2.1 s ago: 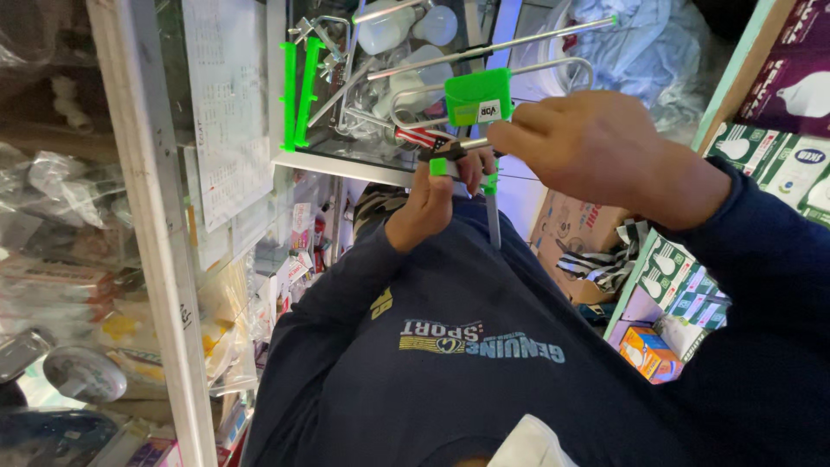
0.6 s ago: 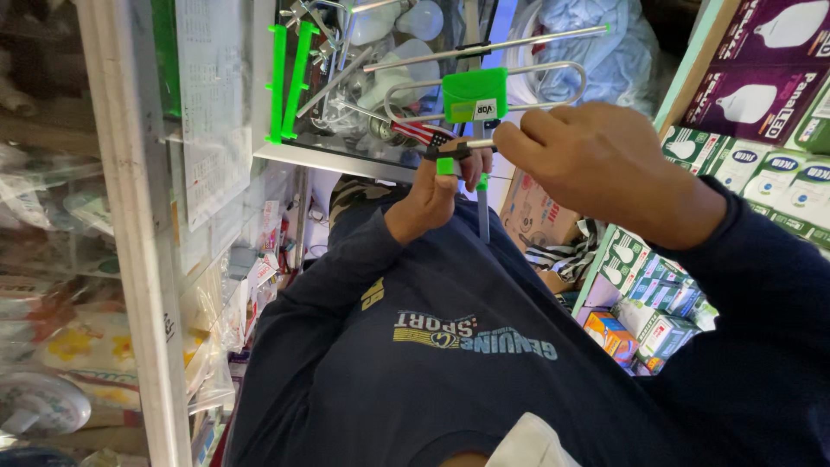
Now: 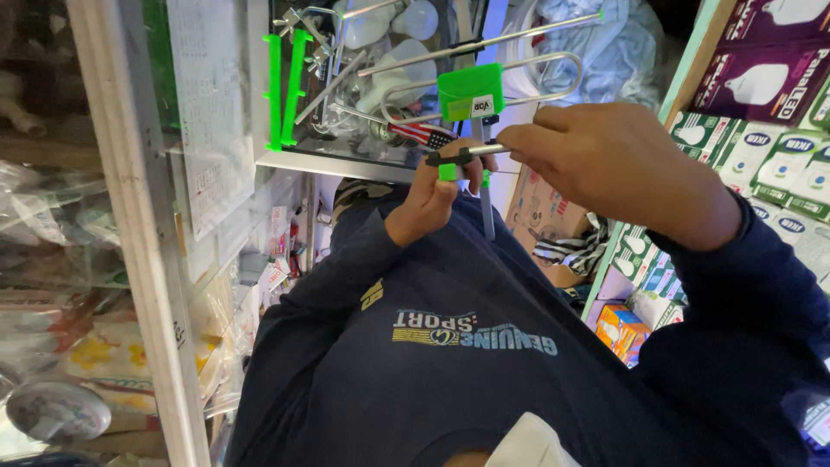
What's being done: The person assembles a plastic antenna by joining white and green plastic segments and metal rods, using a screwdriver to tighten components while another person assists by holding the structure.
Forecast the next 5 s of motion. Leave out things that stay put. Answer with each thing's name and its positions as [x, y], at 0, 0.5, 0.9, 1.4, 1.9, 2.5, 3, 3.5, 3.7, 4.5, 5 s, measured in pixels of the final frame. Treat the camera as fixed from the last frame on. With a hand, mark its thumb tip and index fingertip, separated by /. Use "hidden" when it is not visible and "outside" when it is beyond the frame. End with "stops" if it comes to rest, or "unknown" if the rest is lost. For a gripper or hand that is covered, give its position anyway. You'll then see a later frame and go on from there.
antenna with green plastic box: [471, 92] [469, 94] [467, 93] [469, 90] [485, 84] [477, 83] [492, 73] [487, 62] [484, 66] [488, 71] [505, 64]
silver metal rod: [503, 148] [496, 145] [493, 146] [496, 144] [501, 142] [522, 144] [525, 114] [529, 76] [602, 81] [475, 103] [616, 92]
left hand: [447, 185]/[473, 187] [441, 186]/[462, 185] [436, 186]/[461, 182] [435, 182]/[461, 183] [423, 193]/[453, 184] [401, 196]/[435, 190] [411, 196]/[446, 190] [391, 189]/[446, 178] [394, 193]/[441, 184] [387, 186]/[440, 184] [422, 174]/[460, 182]
right hand: [534, 166]/[513, 142] [528, 155]/[512, 142] [528, 172]/[517, 152] [504, 157]/[512, 144] [523, 156]/[517, 140] [539, 167]/[520, 128] [536, 130]/[524, 114] [531, 77]/[523, 69] [564, 78]/[551, 71] [469, 120]/[456, 129] [699, 80]/[623, 125]

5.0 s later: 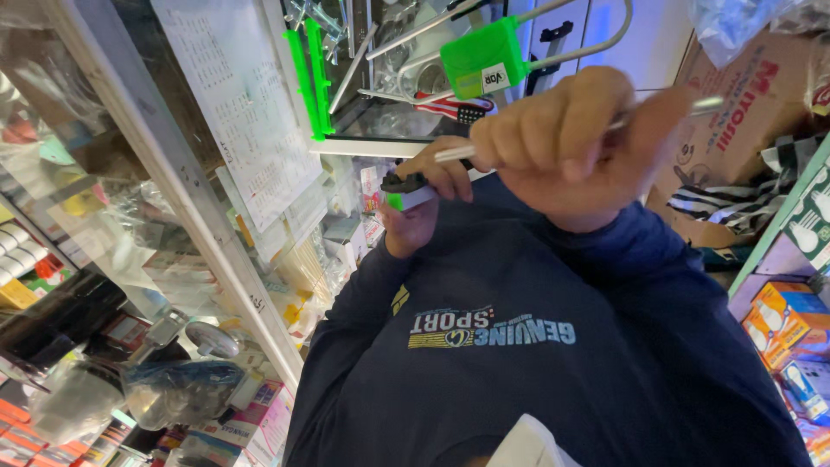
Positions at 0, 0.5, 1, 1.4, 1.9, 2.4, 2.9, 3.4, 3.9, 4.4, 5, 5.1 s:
antenna with green plastic box: [484, 58] [486, 54] [487, 57] [478, 49] [470, 56] [464, 72] [462, 67] [470, 66] stops
silver metal rod: [564, 130] [535, 166] [517, 144] [513, 140] [505, 128] [498, 164] [503, 132] [472, 164] [458, 174] [461, 160] [447, 166] [443, 168]
left hand: [379, 213]/[447, 197] [378, 217]/[455, 184] [375, 217]/[443, 186] [360, 206]/[426, 164] [356, 209]/[430, 189] [349, 220]/[424, 197] [349, 202]/[423, 181] [360, 204]/[433, 189] [356, 210]/[427, 193] [359, 210]/[429, 192] [364, 202]/[433, 187] [361, 200]/[433, 188]
right hand: [688, 110]/[580, 170] [622, 160]/[544, 205] [580, 95]/[527, 164] [554, 118]/[513, 167] [552, 76]/[512, 151] [516, 225]/[499, 169] [516, 153]/[489, 121] [503, 177]/[463, 153] [525, 194]/[443, 152] [509, 168]/[431, 155] [518, 183]/[457, 148] [506, 174]/[423, 148]

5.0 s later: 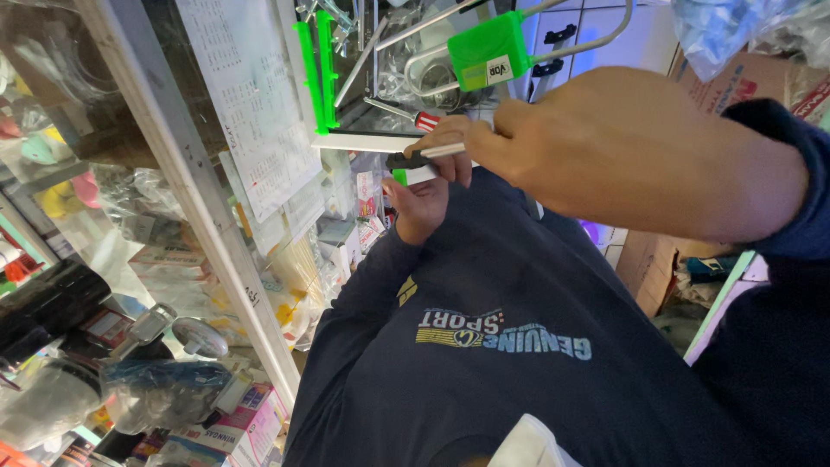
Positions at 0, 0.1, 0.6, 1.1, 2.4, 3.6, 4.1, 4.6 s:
antenna with green plastic box: [488, 52] [487, 54] [490, 52] [490, 51] [493, 52] [470, 56] [476, 72] [458, 87]
silver metal rod: [467, 147] [464, 147] [463, 144] [454, 141] [451, 144] [438, 151] [461, 160] [476, 140]
left hand: [375, 188]/[445, 175] [374, 185]/[445, 176] [379, 185]/[445, 173] [381, 181]/[446, 169] [381, 179]/[448, 167] [380, 184]/[446, 168] [404, 187]/[464, 174] [412, 202]/[476, 182]
right hand: [539, 164]/[478, 128] [528, 154]/[443, 127] [515, 154]/[436, 129] [514, 155]/[446, 122] [508, 150]/[456, 124] [491, 175]/[473, 146] [541, 196]/[508, 159] [485, 151]/[464, 124]

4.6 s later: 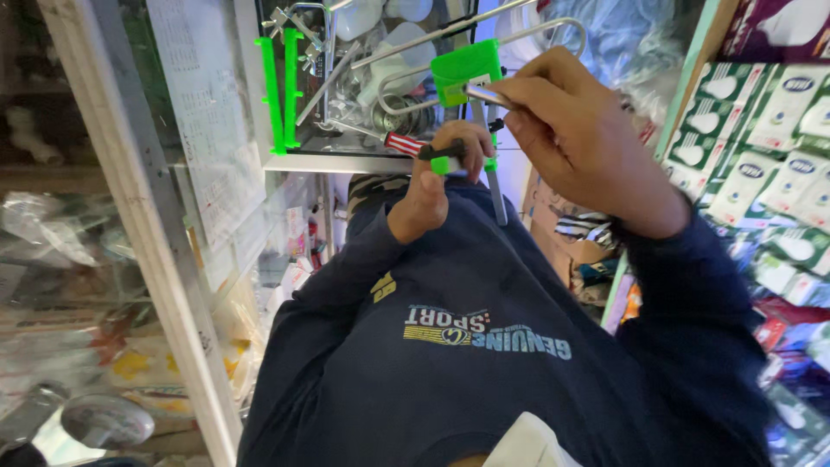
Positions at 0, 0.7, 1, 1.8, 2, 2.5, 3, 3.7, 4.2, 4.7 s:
antenna with green plastic box: [466, 71] [467, 82] [467, 76] [514, 45] [509, 41] [515, 36] [524, 32] [539, 39] [494, 72] [474, 83]
silver metal rod: [506, 101] [486, 161] [488, 152] [491, 101] [533, 85] [536, 77] [541, 84] [530, 89] [449, 139] [401, 165]
left hand: [425, 177]/[467, 170] [499, 169]/[515, 116] [490, 126]/[512, 117] [496, 115]/[489, 105] [509, 114]/[524, 59] [513, 104]/[517, 65] [514, 109]/[515, 66] [512, 112]/[511, 85] [446, 153]/[428, 159] [412, 172]/[399, 161]
right hand: [511, 112]/[498, 85] [487, 174]/[498, 163] [511, 160]/[525, 142] [621, 93]/[599, 51] [630, 95]/[605, 55] [630, 101]/[598, 70] [629, 102]/[609, 67] [618, 111]/[594, 85] [524, 157]/[512, 127] [480, 186]/[487, 155]

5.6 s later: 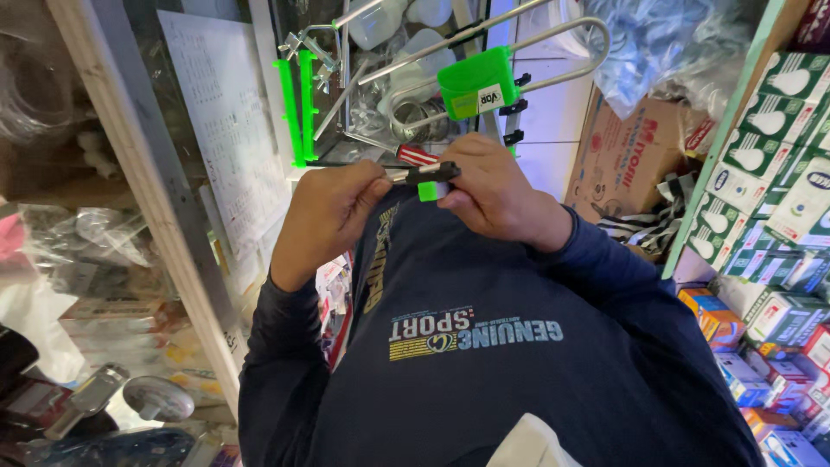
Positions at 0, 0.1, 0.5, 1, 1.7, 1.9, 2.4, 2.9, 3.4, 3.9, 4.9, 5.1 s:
antenna with green plastic box: [477, 83] [484, 76] [501, 69] [520, 62] [517, 62] [519, 62] [512, 67] [513, 62] [511, 67] [517, 67] [579, 61] [597, 62]
silver metal rod: [392, 179] [391, 177] [384, 171] [388, 169] [389, 176] [384, 174] [374, 185] [387, 173] [382, 181] [383, 177] [531, 161] [596, 167]
left hand: [389, 184]/[378, 187] [393, 178]/[378, 180] [390, 174]/[377, 170] [392, 161]/[378, 154] [389, 177]/[387, 183] [385, 175]/[383, 171] [374, 186]/[367, 196] [388, 184]/[386, 175] [400, 202]/[372, 179] [384, 182]/[373, 170] [523, 178]/[522, 166] [579, 188]/[579, 176]
right hand: [437, 203]/[442, 180] [435, 199]/[442, 175] [432, 208]/[436, 172] [435, 200]/[460, 174] [430, 210]/[441, 176] [428, 205]/[440, 169] [424, 215]/[427, 179] [422, 205]/[424, 153] [425, 215]/[414, 170] [424, 213]/[420, 161] [604, 155]/[596, 136] [653, 126]/[662, 114]

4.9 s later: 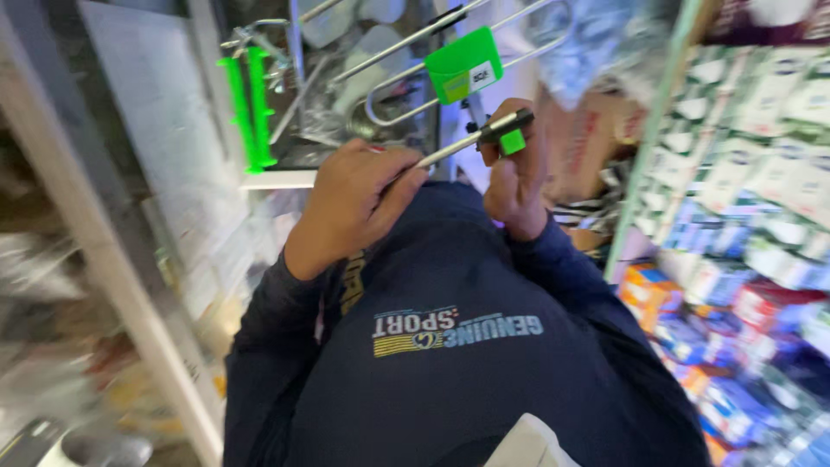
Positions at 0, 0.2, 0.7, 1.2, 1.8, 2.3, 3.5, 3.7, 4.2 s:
antenna with green plastic box: [463, 65] [484, 65] [509, 69] [521, 70] [584, 61] [547, 56] [316, 98] [310, 104] [318, 120]
silver metal rod: [428, 161] [485, 162] [546, 152] [583, 118] [744, 204] [727, 185] outside outside outside
left hand: [423, 178]/[421, 167] [472, 182]/[474, 171] [526, 157]/[529, 185] [459, 103]/[487, 128] outside outside outside/[110, 101] [56, 268]/[158, 160] [133, 315]/[184, 193]
right hand: [498, 150]/[492, 133] [541, 121]/[547, 109] [589, 109]/[591, 101] [639, 83]/[643, 73] [751, 147]/[766, 140] [724, 110]/[719, 112] outside outside outside

